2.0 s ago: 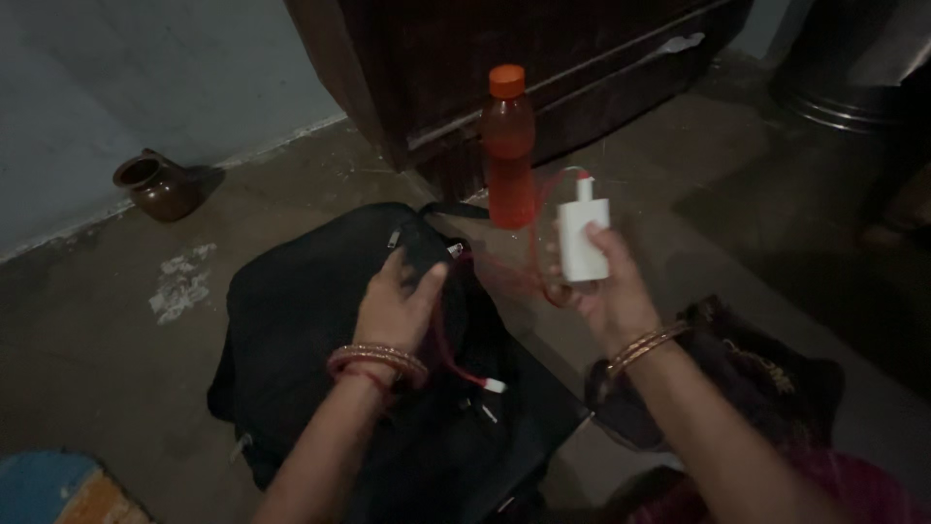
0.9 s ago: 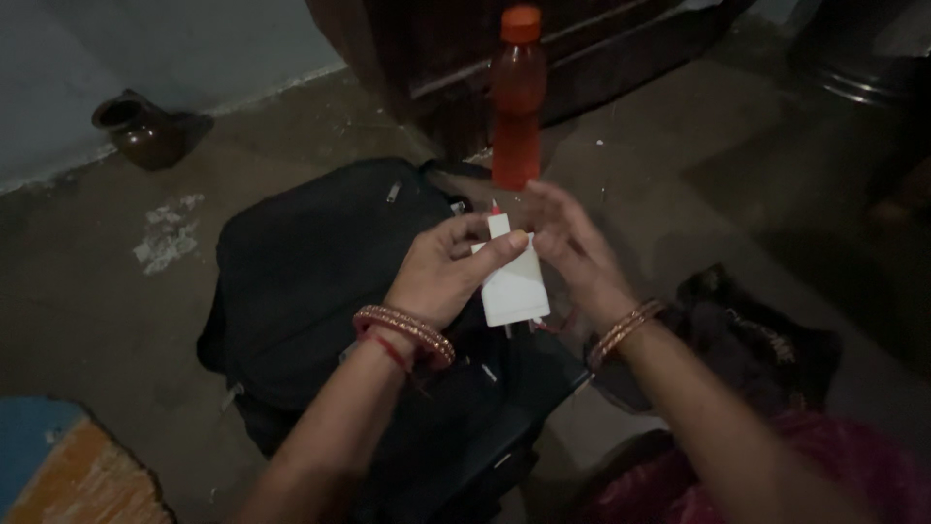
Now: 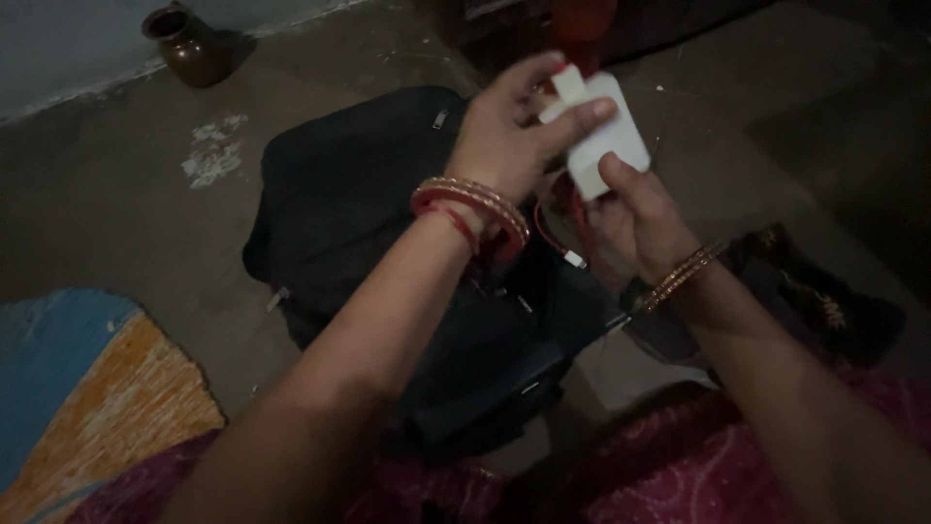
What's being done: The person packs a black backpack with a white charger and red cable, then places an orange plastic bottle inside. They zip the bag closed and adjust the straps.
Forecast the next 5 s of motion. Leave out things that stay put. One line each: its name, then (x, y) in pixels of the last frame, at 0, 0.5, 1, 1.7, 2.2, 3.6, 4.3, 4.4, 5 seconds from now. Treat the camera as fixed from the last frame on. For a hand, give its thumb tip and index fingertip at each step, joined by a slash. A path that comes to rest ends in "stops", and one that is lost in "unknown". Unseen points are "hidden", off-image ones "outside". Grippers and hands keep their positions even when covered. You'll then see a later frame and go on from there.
white charger: (601, 138) (576, 158) (561, 175) (526, 125) (533, 216) (519, 154) (524, 243) (513, 212) (490, 136)
red charging cable: (560, 226) (608, 223) (609, 173) (509, 186) (545, 231) (472, 174) (540, 238) (530, 203) (475, 170)
left hand: (602, 114)/(559, 58) (573, 185)/(540, 115) (547, 212)/(543, 143) (482, 90)/(527, 118) (557, 196)/(540, 199) (498, 98)/(538, 156) (553, 222)/(512, 230) (523, 189)/(500, 192) (434, 94)/(499, 112)
right hand: (616, 162)/(577, 151) (605, 168)/(592, 145) (556, 203)/(568, 133) (551, 224)/(536, 214) (597, 178)/(599, 172) (562, 233)/(570, 214) (569, 207)/(573, 186) (565, 207)/(557, 184) (529, 252)/(505, 243)

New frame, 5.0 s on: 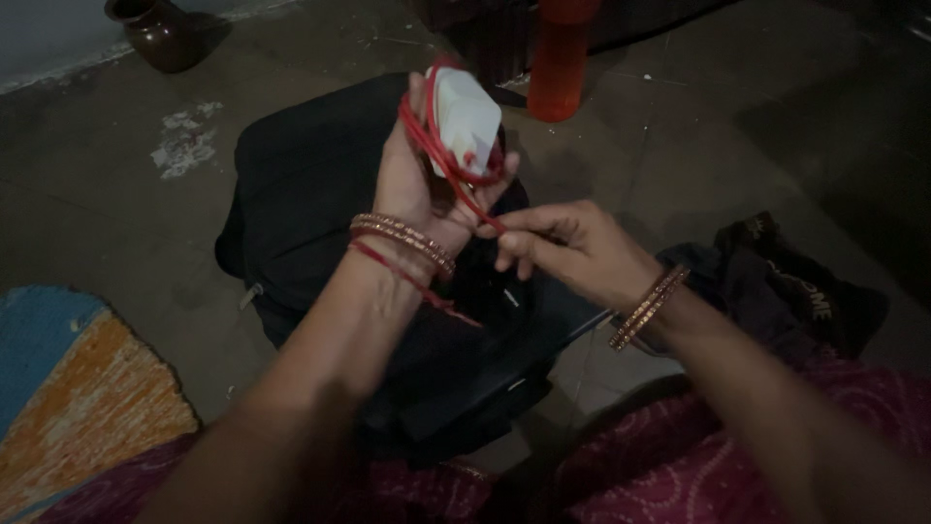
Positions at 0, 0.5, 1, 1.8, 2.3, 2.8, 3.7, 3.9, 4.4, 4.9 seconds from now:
white charger: (465, 121) (513, 182) (515, 226) (537, 201) (553, 196) (472, 211) hidden hidden hidden hidden
red charging cable: (445, 154) (476, 194) (516, 226) (553, 190) (533, 193) (443, 196) (524, 197) (519, 181) (519, 181) (541, 154)
black backpack: (390, 255) (390, 255) (390, 255) (390, 255) (385, 253) (355, 230) (365, 227) (371, 231) (380, 223) (387, 228)
left hand: (404, 76)/(476, 95) (499, 119)/(527, 186) (536, 213)/(519, 176) (520, 190)/(492, 162) (416, 267)/(415, 199) (382, 161)/(383, 124) (450, 252)/(453, 211) (448, 269)/(448, 206) (451, 264)/(454, 197) (441, 215)/(446, 182)
right hand: (508, 242)/(485, 233) (532, 259)/(559, 248) (560, 192)/(548, 197) (526, 231)/(533, 190) (541, 230)/(561, 181) (469, 250)/(485, 188) (454, 259)/(443, 222) (478, 260)/(484, 235) (529, 219)/(550, 183) (517, 219)/(523, 189)

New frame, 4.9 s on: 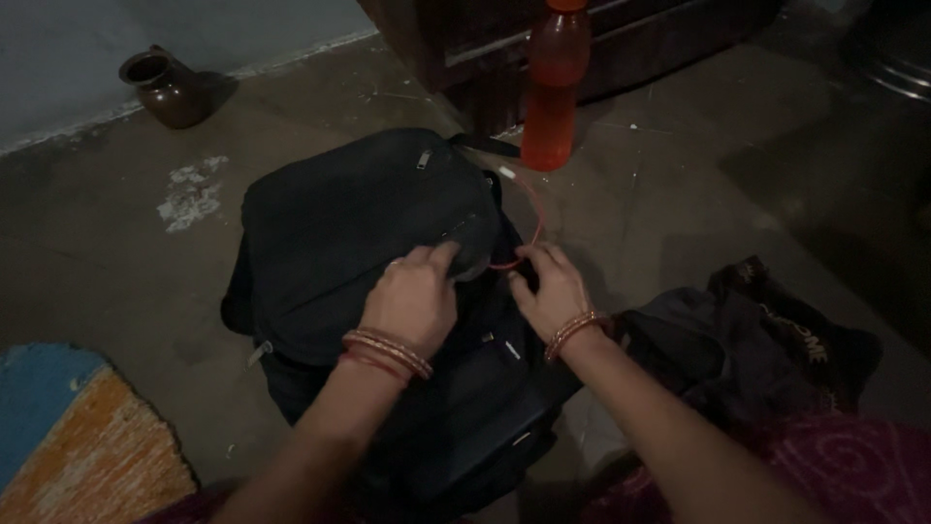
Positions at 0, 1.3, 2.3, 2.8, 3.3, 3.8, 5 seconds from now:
red charging cable: (540, 226) hidden (542, 268) stops
black backpack: (396, 298) (397, 295) (361, 307) (361, 323) (369, 325) (370, 331) (362, 328)
left hand: (445, 279)/(449, 247) (447, 346)/(433, 284) (316, 362)/(300, 365) (328, 354)/(297, 347) (363, 412)/(352, 375) (370, 420)/(375, 409) (331, 378)/(297, 367)
right hand: (517, 277)/(521, 248) (524, 278)/(521, 260) (340, 350)/(349, 259) (382, 405)/(360, 307) (439, 325)/(372, 302) (435, 343)/(371, 307) (421, 348)/(377, 316)

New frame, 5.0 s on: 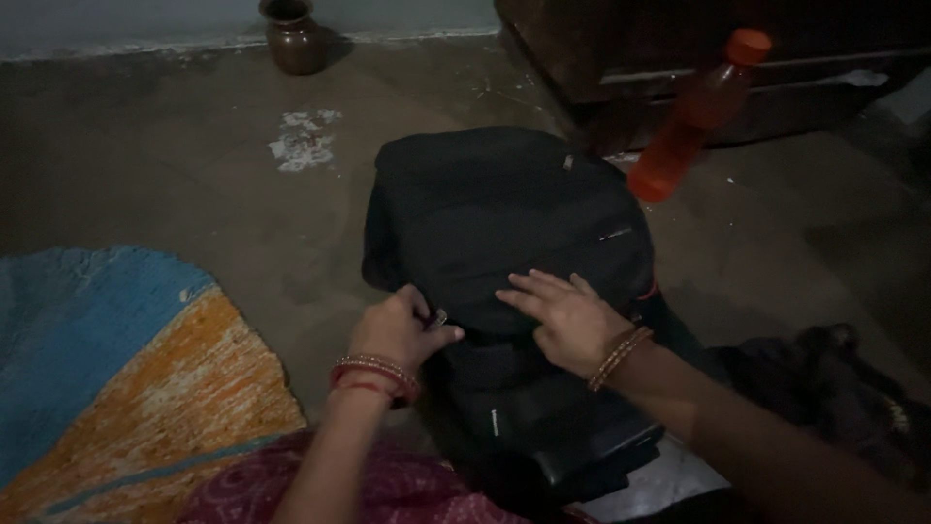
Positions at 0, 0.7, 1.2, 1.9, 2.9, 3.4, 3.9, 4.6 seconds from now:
black backpack: (516, 298) (523, 299) (516, 297) (522, 295) (522, 296) (532, 295) stops
left hand: (458, 338)/(421, 321) (451, 327)/(441, 335) (455, 346)/(448, 343) (460, 315)/(450, 335) (460, 316)/(444, 326) (488, 306)/(466, 291) (561, 373)/(566, 349) (531, 360)/(521, 355)
right hand: (544, 331)/(504, 292) (461, 382)/(461, 330) (456, 365)/(467, 335) (469, 338)/(475, 332) (513, 358)/(515, 350) (599, 349)/(598, 335) (610, 337)/(614, 320) (599, 334)/(596, 330)

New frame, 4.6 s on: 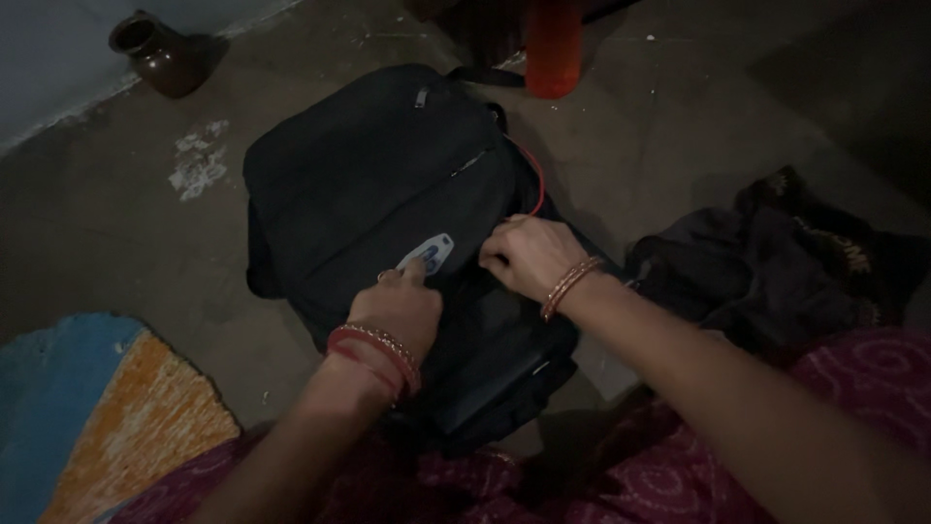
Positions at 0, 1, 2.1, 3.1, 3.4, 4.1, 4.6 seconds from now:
black backpack: (407, 245) (398, 243) (407, 247) (420, 223) (418, 226) (408, 231) (399, 236)
left hand: (415, 317)/(409, 313) (435, 305)/(432, 304) (401, 314)/(386, 299) (531, 180)/(500, 130) (519, 200)/(508, 149) (516, 197)/(515, 183) (497, 261)/(484, 212)
right hand: (490, 267)/(489, 263) (435, 313)/(433, 288) (531, 222)/(534, 213) (546, 195)/(544, 176) (518, 213)/(509, 197) (523, 247)/(522, 230) (510, 284)/(530, 253)

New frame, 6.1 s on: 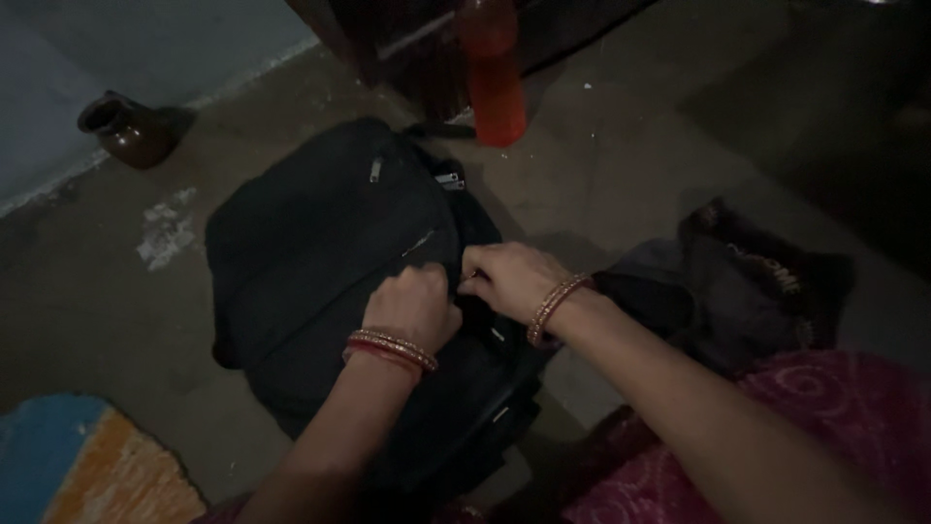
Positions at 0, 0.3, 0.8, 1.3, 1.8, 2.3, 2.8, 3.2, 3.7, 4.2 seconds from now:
black backpack: (364, 298) (371, 298) (366, 300) (372, 293) (373, 299) (365, 296) (373, 285) (367, 275) stops
orange plastic bottle: (492, 67) (492, 67) (492, 67) (492, 67) (492, 67) (492, 67) (492, 67) (438, 0) (437, 14) (416, 78)
left hand: (442, 306)/(432, 291) (448, 308)/(432, 298) (462, 287)/(443, 302) (450, 306)/(428, 324) (454, 336)/(433, 351) (452, 346)/(433, 355) (454, 217)/(388, 171) (466, 229)/(397, 192) (464, 230)/(395, 194) (457, 239)/(391, 190)
right hand: (465, 289)/(477, 284) (483, 247)/(493, 245) (479, 257)/(487, 252) (457, 262)/(466, 258) (461, 231)/(473, 232) (443, 197)/(455, 198) (482, 207)/(486, 181) (483, 45)/outside (469, 16)/outside (490, 109)/(517, 57)

